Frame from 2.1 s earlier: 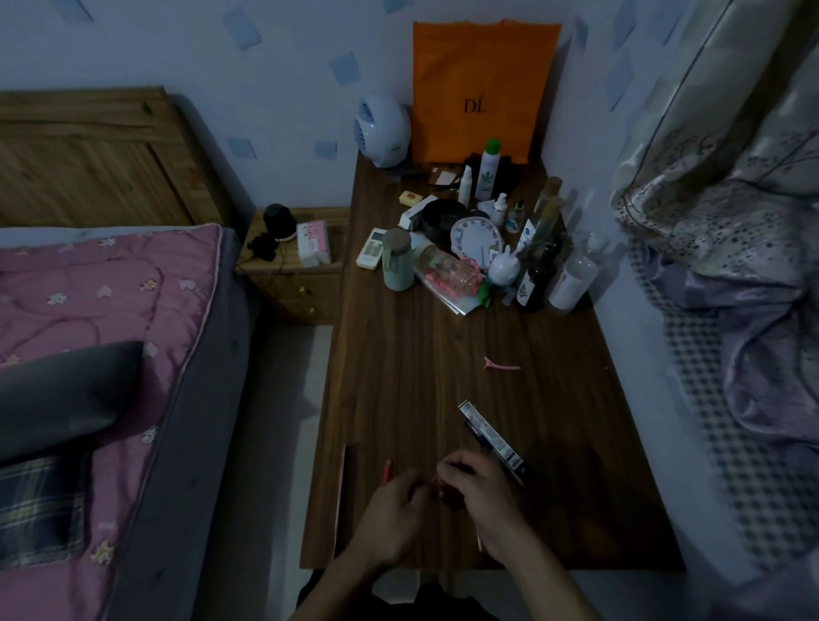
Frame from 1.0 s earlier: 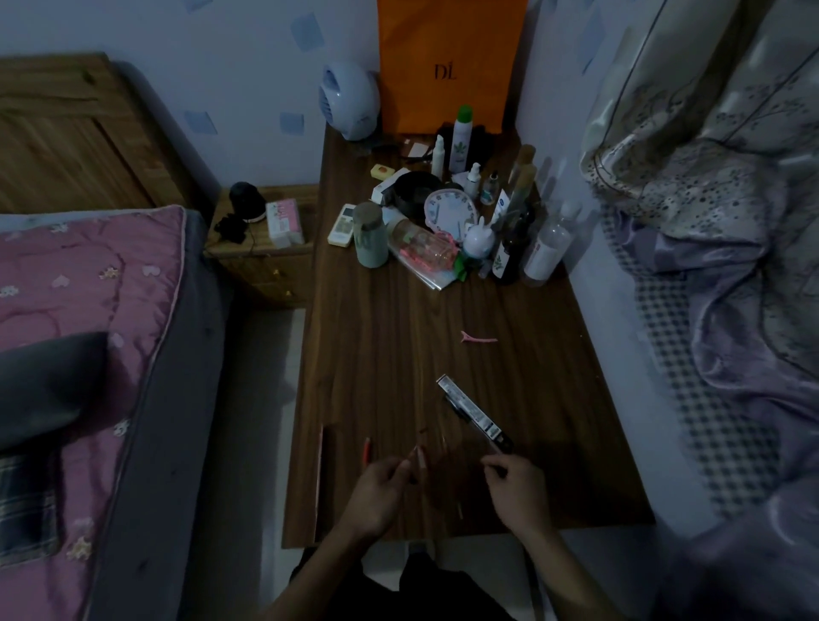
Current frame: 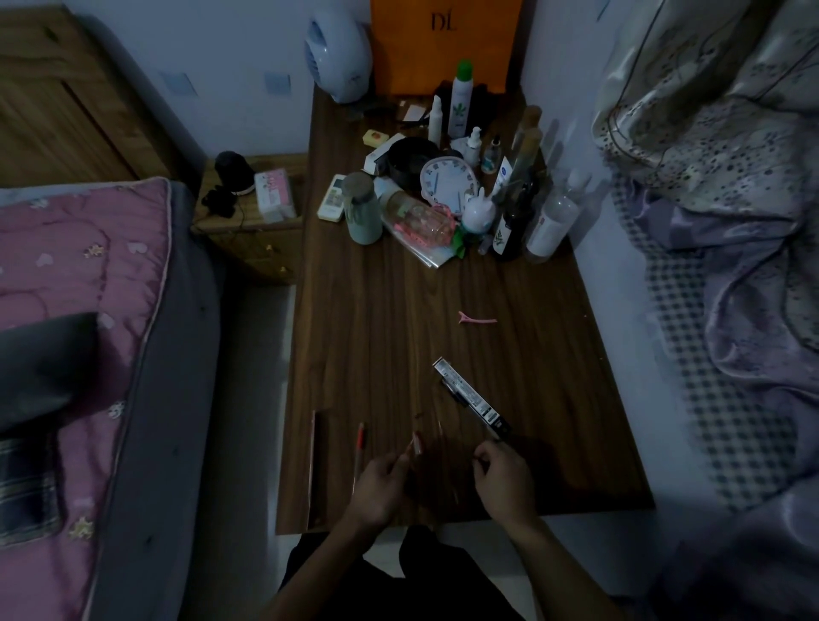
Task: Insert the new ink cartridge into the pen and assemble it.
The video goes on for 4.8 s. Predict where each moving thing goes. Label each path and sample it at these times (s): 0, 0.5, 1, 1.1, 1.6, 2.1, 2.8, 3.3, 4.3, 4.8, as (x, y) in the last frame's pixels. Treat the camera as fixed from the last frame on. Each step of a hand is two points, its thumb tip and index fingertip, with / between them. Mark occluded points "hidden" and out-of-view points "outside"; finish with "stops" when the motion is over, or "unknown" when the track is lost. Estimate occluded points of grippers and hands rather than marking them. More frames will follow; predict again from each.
red pen barrel: (358, 455) (358, 455) (358, 455) (358, 455) (358, 455) (353, 431) (374, 453) (368, 451) (362, 453) (361, 457)
red ink refill: (408, 447) (400, 448) (399, 441) (399, 442) (428, 464) (453, 440) (441, 385) (434, 384) (408, 402) (397, 415)
left hand: (406, 454)/(421, 474) (397, 456)/(413, 475) (398, 457)/(419, 458) (397, 458)/(419, 459) (376, 453)/(375, 446) (364, 453)/(361, 446) (400, 440)/(402, 459) stops
right hand: (475, 463)/(474, 457) (503, 477)/(500, 464) (403, 477)/(392, 468) (402, 473)/(392, 465) (429, 456)/(420, 450) (454, 425)/(447, 420) (439, 379)/(431, 375) (434, 380)/(423, 374) (394, 411)/(387, 407) (398, 408)/(392, 403)

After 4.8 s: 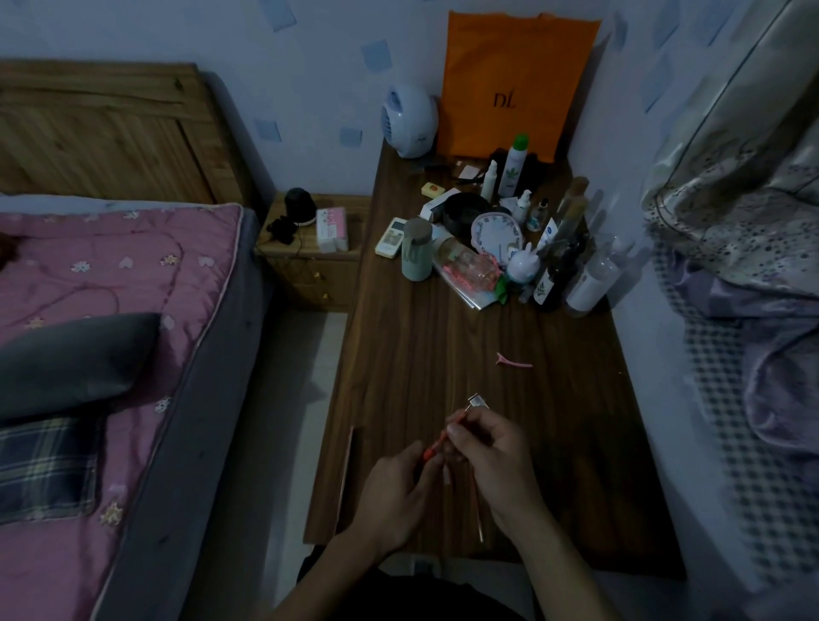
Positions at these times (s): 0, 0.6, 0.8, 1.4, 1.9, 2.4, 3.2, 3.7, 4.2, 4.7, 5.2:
red pen barrel: (429, 453) (410, 455) (400, 450) (389, 437) (393, 428) (406, 439) (419, 469) (412, 479) (416, 478) (421, 478) (425, 469)
red ink refill: (448, 431) (428, 446) (412, 444) (404, 442) (406, 436) (419, 436) hidden hidden hidden hidden hidden
left hand: (439, 455)/(439, 473) (429, 458)/(428, 478) (418, 458)/(418, 481) (408, 452)/(406, 479) (410, 445)/(410, 471) (422, 446)/(418, 480) (435, 461)/(413, 496) (434, 471)/(420, 506) (439, 467)/(435, 503) (444, 471)/(425, 505) (449, 464)/(442, 495)
right hand: (450, 425)/(443, 421) (442, 440)/(439, 431) (452, 454)/(450, 452) (452, 452)/(448, 439) (439, 439)/(436, 438) (437, 425)/(435, 421) (437, 453)/(432, 447) (432, 467)/(426, 457) (435, 463)/(428, 441) (433, 459)/(432, 453) (436, 457)/(436, 449)

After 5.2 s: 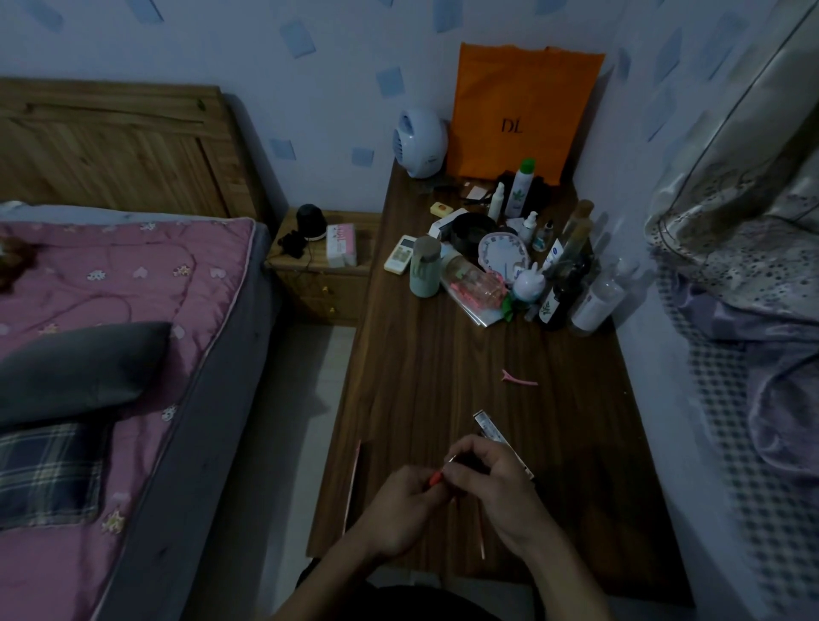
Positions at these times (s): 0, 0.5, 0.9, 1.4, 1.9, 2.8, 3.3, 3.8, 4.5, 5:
red pen barrel: (435, 479) (442, 474) (444, 471) (450, 468) (448, 472) (439, 472) (406, 476) (400, 479) (411, 468) (418, 467)
translucent pen tip cone: (452, 493) (452, 493) (452, 493) (452, 493) (452, 493) (452, 493) (452, 493) (447, 474) (439, 439) (438, 443)
left hand: (455, 478)/(448, 509) (458, 474)/(449, 510) (462, 473)/(445, 502) (468, 466)/(460, 496) (464, 473)/(454, 499) (456, 471)/(447, 503) (412, 477)/(420, 497) (409, 477)/(409, 500) (408, 464)/(422, 487) (416, 464)/(426, 491)
right hand: (443, 470)/(442, 463) (449, 461)/(450, 458) (456, 464)/(449, 451) (456, 458)/(455, 446) (459, 468)/(452, 458) (447, 459)/(445, 456) (457, 474)/(456, 474) (446, 484)/(451, 481) (443, 434)/(442, 422) (438, 442)/(442, 420)

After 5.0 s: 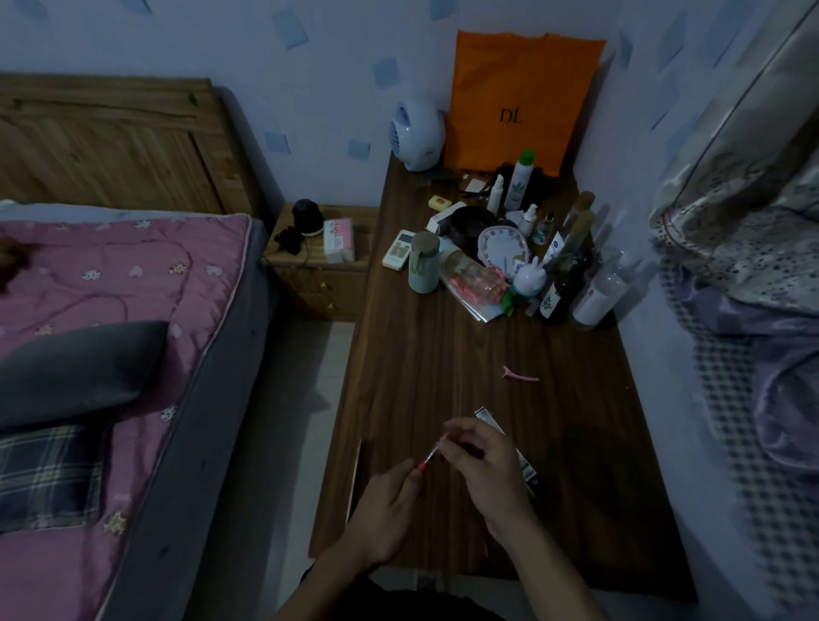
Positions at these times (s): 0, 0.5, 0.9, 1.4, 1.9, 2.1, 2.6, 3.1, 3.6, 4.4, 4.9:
red pen barrel: (420, 469) (439, 463) (447, 467) (437, 474) (440, 474) (444, 474) (423, 464) (419, 482) (426, 482) (417, 457) (417, 457)
red ink refill: (488, 538) (488, 538) (488, 538) (488, 538) (488, 538) (488, 538) (488, 538) (488, 538) (488, 538) (485, 486) (484, 456)
translucent pen tip cone: (439, 443) (451, 444) (454, 453) (443, 461) (444, 462) (448, 463) (425, 453) (414, 451) (408, 454) stops
left hand: (418, 466)/(427, 493) (433, 456)/(436, 488) (442, 461)/(446, 492) (429, 470)/(431, 501) (433, 471)/(437, 501) (437, 470)/(440, 500) (424, 478)/(424, 486) (418, 479)/(415, 484) (428, 479)/(411, 461) (477, 490)/(472, 498) (476, 464)/(484, 473)
right hand: (439, 443)/(443, 421) (460, 428)/(449, 425) (462, 428)/(446, 449) (447, 439)/(436, 464) (446, 438)/(435, 464) (451, 440)/(437, 460) (497, 468)/(487, 471) (524, 514)/(518, 509) (510, 523)/(512, 511) (516, 514)/(508, 506) (517, 451)/(515, 441)

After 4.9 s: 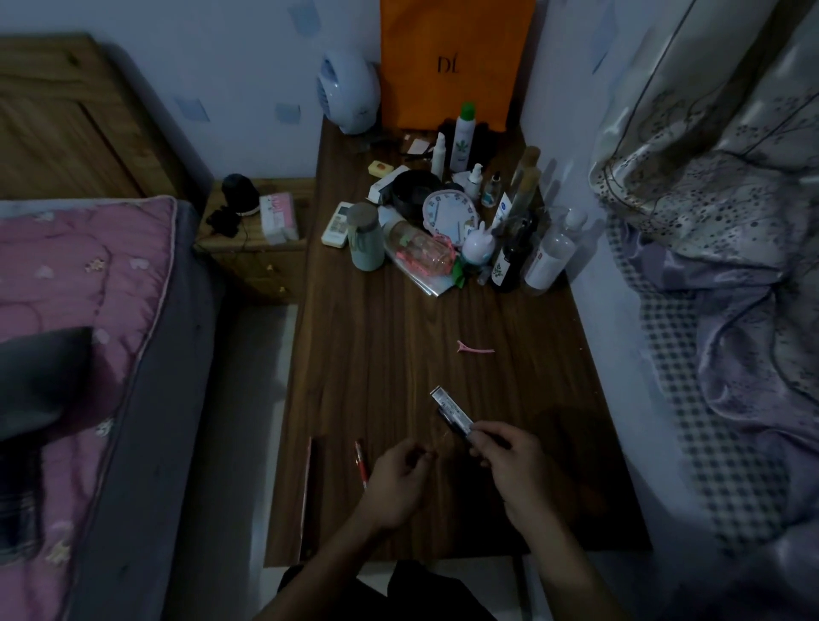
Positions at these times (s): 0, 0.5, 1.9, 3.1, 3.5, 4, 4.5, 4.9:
red ink refill: (429, 452) (420, 460) (411, 474) (401, 477) (418, 453) (424, 462) (401, 450) (383, 441)
left hand: (429, 453)/(437, 461) (417, 459)/(430, 470) (411, 460)/(423, 478) (408, 459)/(421, 472) (402, 470)/(411, 493) (352, 470)/(361, 482) (310, 464)/(306, 462) (337, 433)/(355, 455)
right hand: (471, 433)/(468, 424) (445, 429)/(435, 421) (441, 435)/(429, 430) (423, 444)/(416, 433) (439, 426)/(429, 419) (443, 413)/(427, 416) (424, 410)/(406, 418) (407, 397)/(387, 406)

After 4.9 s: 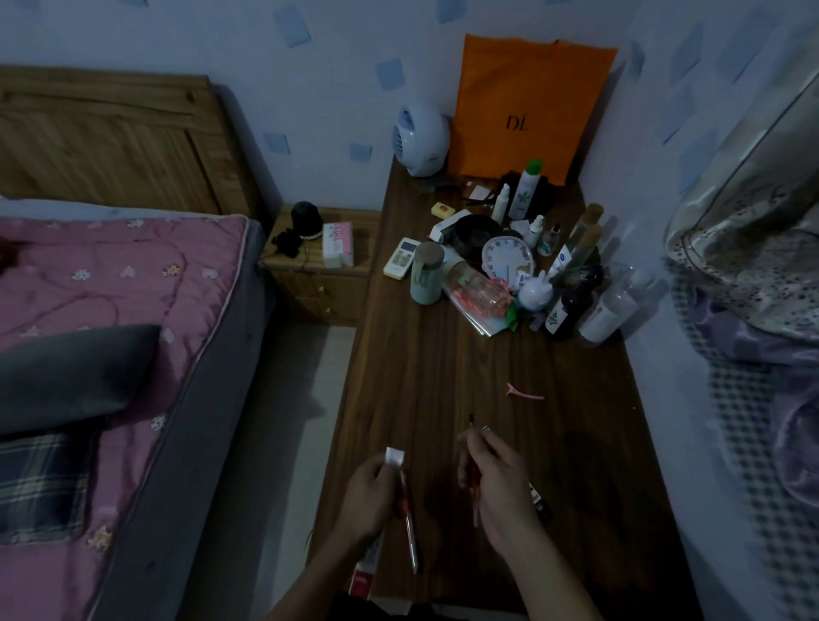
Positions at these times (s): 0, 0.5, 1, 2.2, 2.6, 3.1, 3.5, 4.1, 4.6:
red ink refill: (475, 474) (508, 455) (513, 457) (511, 460) (513, 457) (514, 459) (504, 460) stops
long red and white refill wrapper: (377, 525) (404, 556) (409, 615) (441, 535) (456, 527) (461, 527) (459, 513) (488, 506) (493, 488)
left hand: (395, 460)/(410, 483) (432, 455)/(443, 481) (455, 475)/(462, 498) (477, 520)/(467, 513) (489, 514)/(474, 503) (496, 513)/(478, 504) (486, 499)/(473, 509) (499, 506)/(482, 501) (502, 486)/(481, 491)
right hand: (469, 434)/(450, 440) (502, 431)/(483, 439) (538, 436)/(520, 439) (540, 437)/(522, 435) (546, 432)/(530, 431) (540, 434)/(523, 433) (518, 437)/(505, 438) (515, 445)/(511, 446) (506, 450)/(511, 424)

